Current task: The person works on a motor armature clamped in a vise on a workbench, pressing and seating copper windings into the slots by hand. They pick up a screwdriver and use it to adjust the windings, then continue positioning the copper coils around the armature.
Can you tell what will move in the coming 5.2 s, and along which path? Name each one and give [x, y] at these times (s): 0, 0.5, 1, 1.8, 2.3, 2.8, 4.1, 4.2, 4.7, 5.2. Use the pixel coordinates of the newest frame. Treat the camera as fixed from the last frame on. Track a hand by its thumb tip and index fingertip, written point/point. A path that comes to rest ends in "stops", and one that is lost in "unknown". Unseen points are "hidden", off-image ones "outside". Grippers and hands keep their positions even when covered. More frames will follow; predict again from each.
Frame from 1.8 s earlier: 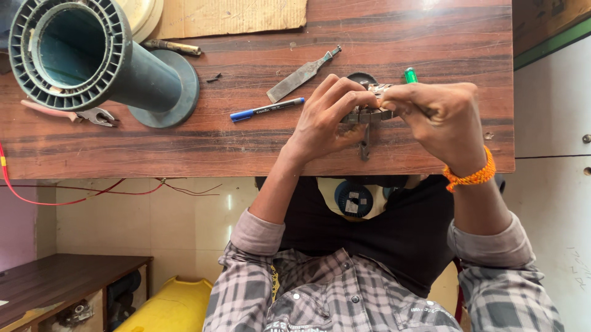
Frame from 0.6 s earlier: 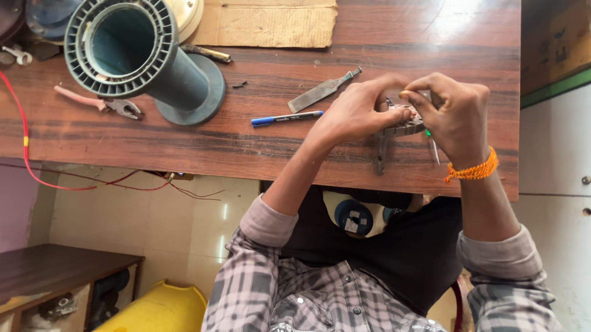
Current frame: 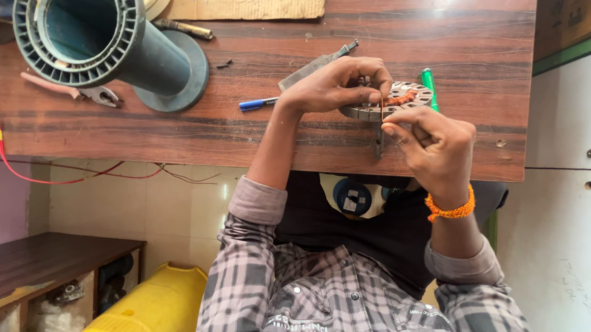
thin copper wire strand: [382, 110] [391, 132] hidden hidden hidden [386, 117] [412, 136] [409, 132] [399, 113] hidden
left hand: [382, 104]/[385, 97] [394, 105]/[395, 86] [389, 119]/[390, 98] [387, 121]/[394, 97] [402, 87]/[400, 71] [384, 104]/[388, 97] [392, 123]/[398, 98] [386, 124]/[393, 98] [383, 124]/[390, 101] [389, 127]/[398, 100]
right hand: [388, 121]/[393, 117] [398, 141]/[401, 142] [422, 126]/[426, 124] [419, 99]/[422, 97] [400, 65]/[408, 65] [393, 129]/[399, 131] [419, 143]/[421, 136] [417, 138]/[419, 133] [404, 109]/[410, 105] [421, 124]/[428, 119]

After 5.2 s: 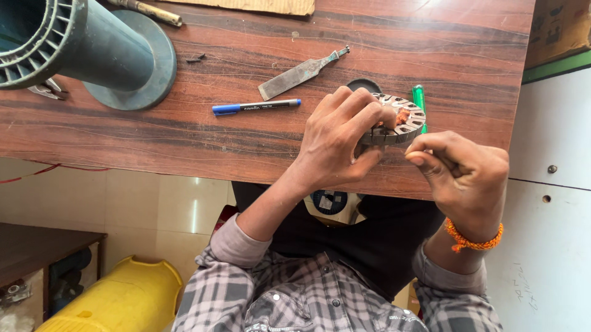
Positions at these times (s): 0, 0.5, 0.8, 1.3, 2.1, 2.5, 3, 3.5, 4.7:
thin copper wire strand: hidden hidden hidden [376, 130] [387, 129] [393, 129] [392, 126] [391, 124] hidden
left hand: [376, 147]/[387, 121] [378, 142]/[382, 112] [399, 114]/[393, 56] [374, 114]/[380, 106] [369, 140]/[393, 113] [371, 138]/[388, 111] [377, 140]/[386, 106] [367, 139]/[384, 109] [390, 139]/[386, 103]
right hand: [409, 149]/[417, 144] [401, 83]/[406, 82] [401, 71]/[409, 70] [384, 141]/[391, 138] [412, 149]/[415, 142] [398, 128]/[404, 126] [402, 135]/[408, 129] [399, 123]/[403, 118] [400, 61]/[407, 62]

